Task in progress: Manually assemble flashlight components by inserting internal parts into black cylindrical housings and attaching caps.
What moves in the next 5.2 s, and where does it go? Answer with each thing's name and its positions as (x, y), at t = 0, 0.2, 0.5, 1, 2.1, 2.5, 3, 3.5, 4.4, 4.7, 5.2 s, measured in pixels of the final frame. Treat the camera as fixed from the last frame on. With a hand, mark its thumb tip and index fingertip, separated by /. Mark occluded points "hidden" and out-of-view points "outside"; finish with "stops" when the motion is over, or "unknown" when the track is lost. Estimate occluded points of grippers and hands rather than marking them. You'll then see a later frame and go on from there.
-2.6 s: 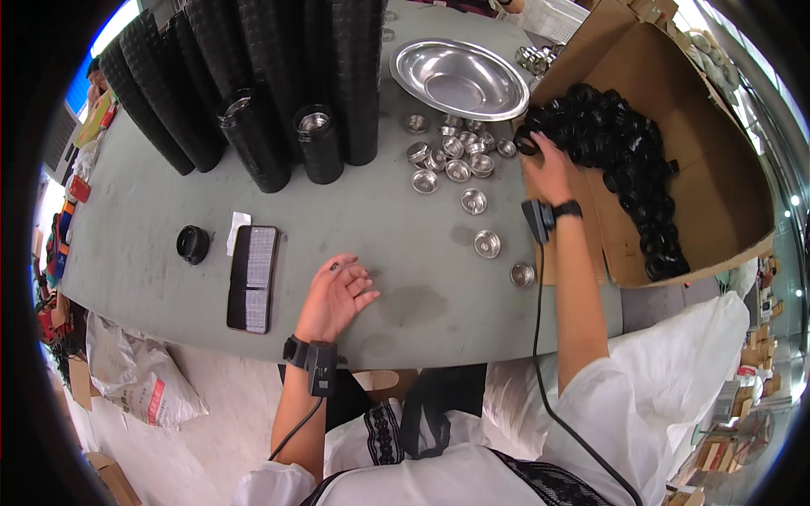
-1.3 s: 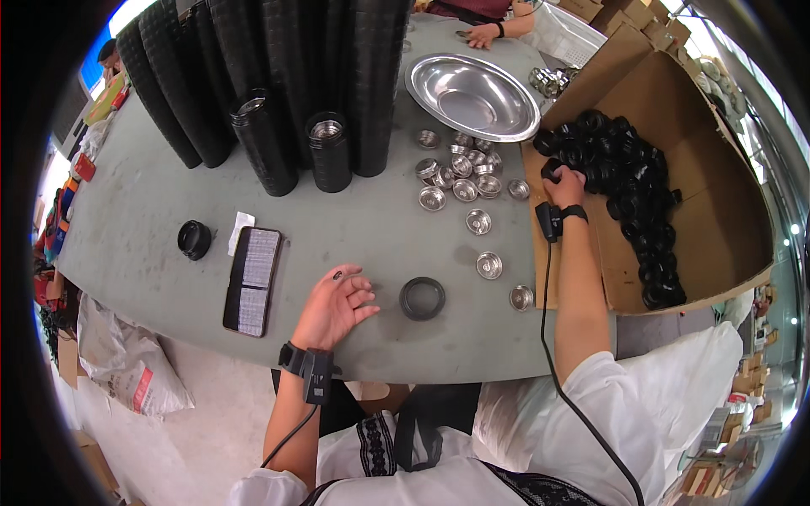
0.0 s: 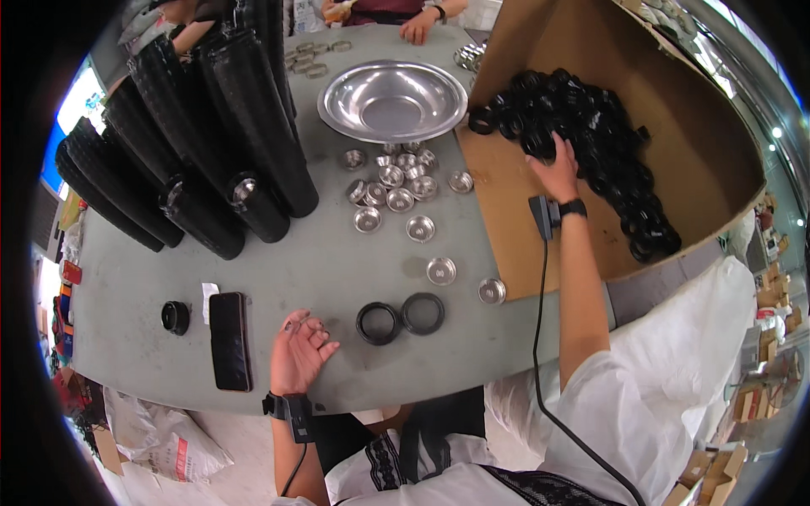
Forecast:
black plastic ring housing: hidden hidden hidden (481, 229) (377, 243) stops
black plastic ring housing: hidden hidden hidden (520, 237) (439, 199) (437, 207) (308, 278) (305, 287) (303, 280) stops
black plastic ring housing: hidden hidden (547, 157) (496, 330) stops
black plastic ring housing: hidden hidden hidden hidden hidden hidden (545, 153) (466, 221) (463, 211) stops
black plastic ring housing: (482, 120) (482, 120) (482, 120) (482, 120) (482, 120) (482, 120) (482, 120) (482, 120) (481, 123) (464, 128) (359, 279)
black plastic ring housing: hidden hidden hidden hidden hidden hidden hidden hidden (512, 131) (529, 135) (480, 243)
left hand: (291, 322)/(306, 312) (289, 322)/(305, 312) (288, 321)/(306, 311) (438, 269)/(428, 222) (389, 269)/(380, 236) (434, 222)/(446, 190) (323, 291)/(302, 281) (309, 299)/(307, 287) (479, 136)/(477, 128) (458, 106)/(452, 126) (342, 254)/(352, 270)
right hand: (534, 162)/(555, 134) (538, 145)/(550, 123) (552, 160)/(552, 150) (508, 230)/(501, 215) (462, 225)/(470, 197) (483, 228)/(482, 206) (537, 161)/(549, 149) (464, 208)/(478, 226) (514, 134)/(527, 125) (517, 128)/(523, 123) (479, 260)/(483, 248)

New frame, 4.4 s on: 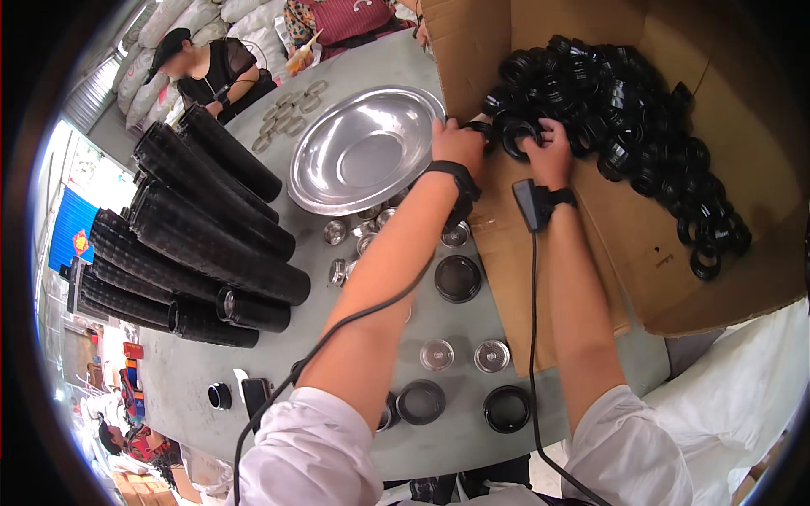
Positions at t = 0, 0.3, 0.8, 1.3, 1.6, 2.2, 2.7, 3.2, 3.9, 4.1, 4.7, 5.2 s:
black plastic ring housing: (367, 330) (367, 330) (367, 330) (367, 330) (367, 330) (357, 415) (345, 415) (338, 422) (331, 425) (331, 425) (325, 427) (331, 433)
black plastic ring housing: (478, 137) (421, 179) (358, 366) (363, 371) (332, 397) stops
black plastic ring housing: (519, 137) (532, 144) (480, 317) (465, 327) (445, 347) (386, 403) stops
black plastic ring housing: hidden hidden hidden hidden hidden hidden hidden (616, 158) (503, 313) (395, 369) (373, 375) (373, 375)
left hand: (480, 155)/(477, 144) (404, 155)/(410, 179) (338, 342)/(355, 351) (348, 355)/(346, 347) (399, 395)/(384, 377) (377, 436)/(322, 403) (367, 422)/(325, 392) (361, 426)/(325, 399) (358, 424)/(326, 399) (358, 424)/(325, 398) (359, 424)/(326, 399) (370, 426)/(337, 398)
right hand: (524, 138)/(537, 121) (516, 138)/(524, 126) (489, 326)/(491, 313) (477, 325)/(480, 309) (407, 333)/(393, 313) (361, 385)/(356, 391) (628, 239)/(650, 211) (614, 172)/(634, 135) (545, 274)/(530, 259) (424, 325)/(423, 303) (578, 186)/(592, 150) (620, 159)/(632, 153)

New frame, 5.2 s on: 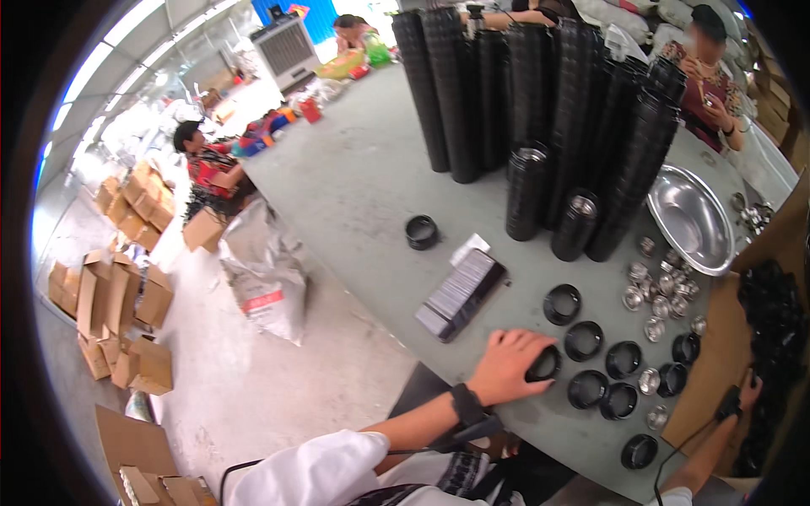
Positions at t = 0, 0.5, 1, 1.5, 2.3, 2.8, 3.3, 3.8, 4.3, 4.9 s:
black plastic ring housing: hidden (707, 381) (670, 373) stops
silver reflector cup: (657, 417) (657, 417) (657, 417) (658, 414) (689, 408) (686, 406) (635, 448) stops
silver reflector cup: (649, 381) (649, 381) (649, 381) (649, 381) hidden hidden (631, 403) stops
left hand: (546, 382)/(554, 341) (529, 367)/(537, 329) (522, 363)/(535, 327) (529, 362)/(537, 320) (632, 370)/(636, 371) (631, 372)/(632, 372) (612, 412)/(617, 411) (608, 421)/(614, 412) (609, 341)/(620, 322) (614, 303)/(617, 299)
right hand: (750, 373)/(756, 377) (725, 370)/(713, 369) (677, 360)/(678, 359) (648, 416)/(658, 413) (690, 414)/(691, 407) (684, 413)/(686, 406) (619, 468)/(626, 459) (611, 467)/(622, 457) (664, 396)/(672, 381) (646, 348)/(649, 340)

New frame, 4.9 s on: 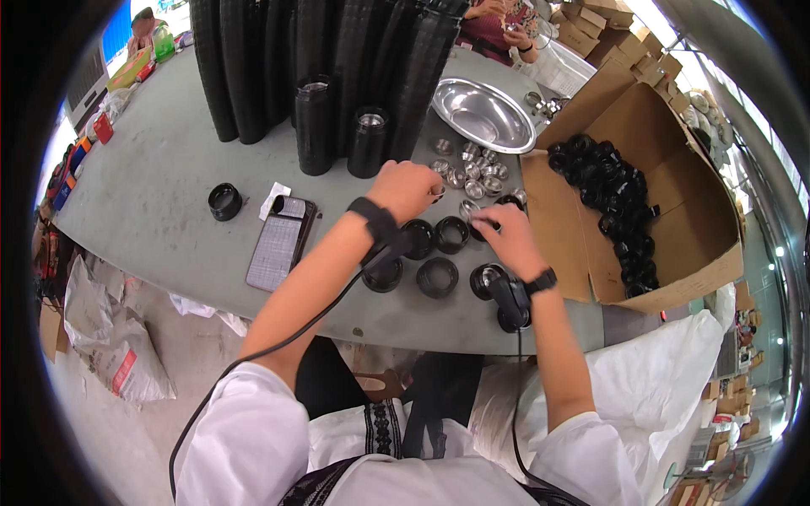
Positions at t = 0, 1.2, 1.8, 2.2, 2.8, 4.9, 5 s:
silver reflector cup: (468, 210) (438, 278) stops
silver reflector cup: (435, 191) (376, 267) stops
left hand: (427, 202)/(428, 199) (364, 319)/(364, 295) (315, 442)/(320, 434) (364, 441)/(377, 424) (389, 454)/(385, 442) (238, 239)/(243, 227) (241, 240)/(245, 227)
right hand: (474, 229)/(474, 221) (451, 306)/(447, 285) (472, 438)/(464, 428) (460, 449)/(442, 438) (438, 478)/(420, 458) (467, 388)/(460, 382) (468, 386)/(461, 380)

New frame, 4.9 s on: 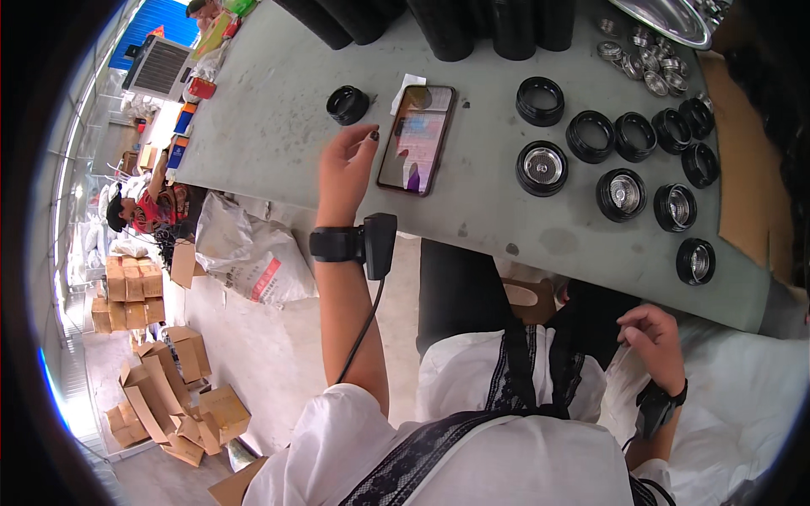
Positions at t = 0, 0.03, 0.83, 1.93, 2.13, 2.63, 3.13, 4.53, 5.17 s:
silver reflector cup: hidden hidden hidden hidden hidden hidden (610, 57) (592, 132) (592, 132)
silver reflector cup: hidden hidden hidden hidden hidden (651, 82) (657, 101) (637, 140) (637, 140)
silver reflector cup: hidden hidden hidden hidden hidden hidden (626, 102) (627, 102) (717, 113)
left hand: (368, 138)/(374, 124) (372, 139)/(377, 125) (378, 148)/(378, 132) (532, 132)/(527, 99) (529, 105)/(524, 81) (631, 73)/(635, 68) (604, 47)/(608, 42) (560, 101)/(554, 92) (638, 74)/(640, 64)
right hand: (623, 337)/(618, 328) (625, 336)/(620, 326) (697, 275)/(723, 249) (669, 231)/(702, 200) (708, 182)/(723, 161) (651, 103)/(648, 90) (659, 128)/(656, 118) (645, 111)/(640, 100) (718, 131)/(715, 126)

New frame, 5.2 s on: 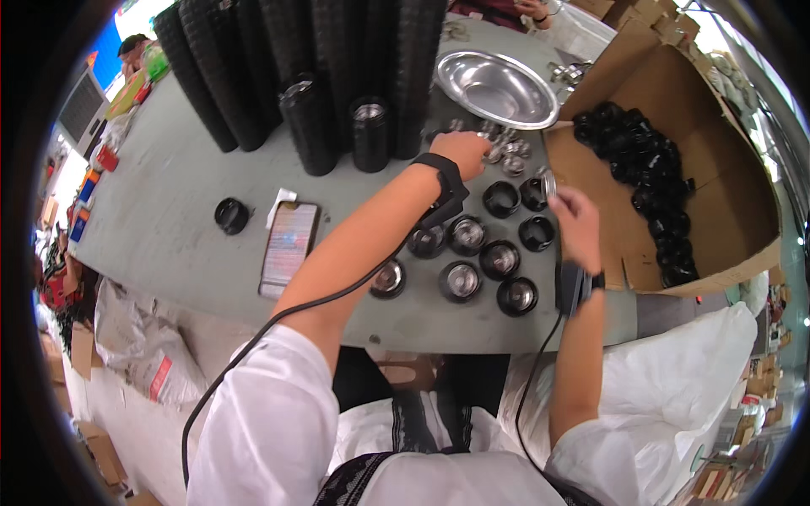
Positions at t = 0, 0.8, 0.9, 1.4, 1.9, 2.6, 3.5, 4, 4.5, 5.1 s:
silver reflector cup: (548, 185) (503, 191) stops
silver reflector cup: (491, 153) (385, 174) (378, 195) (385, 210) (383, 211) hidden (378, 212) (378, 212) hidden hidden
silver reflector cup: hidden hidden hidden hidden hidden (480, 158) (534, 191) stops
silver reflector cup: hidden hidden hidden hidden hidden (509, 170) (534, 235) stops
left hand: (475, 167)/(479, 157) (384, 193)/(386, 184) (375, 214)/(378, 208) (387, 235)/(386, 217) (388, 237)/(383, 223) (473, 179)/(479, 170) (520, 215)/(528, 199) (519, 214)/(517, 204) (500, 152)/(502, 139) (473, 168)/(475, 151)
right hand: (548, 201)/(548, 195) (509, 208)/(506, 200) (505, 211)/(501, 200) (506, 219)/(500, 203) (502, 213)/(502, 208) (528, 189)/(519, 182) (527, 263)/(532, 239) (524, 259)/(527, 245) (568, 228)/(563, 226) (552, 233)/(557, 222)

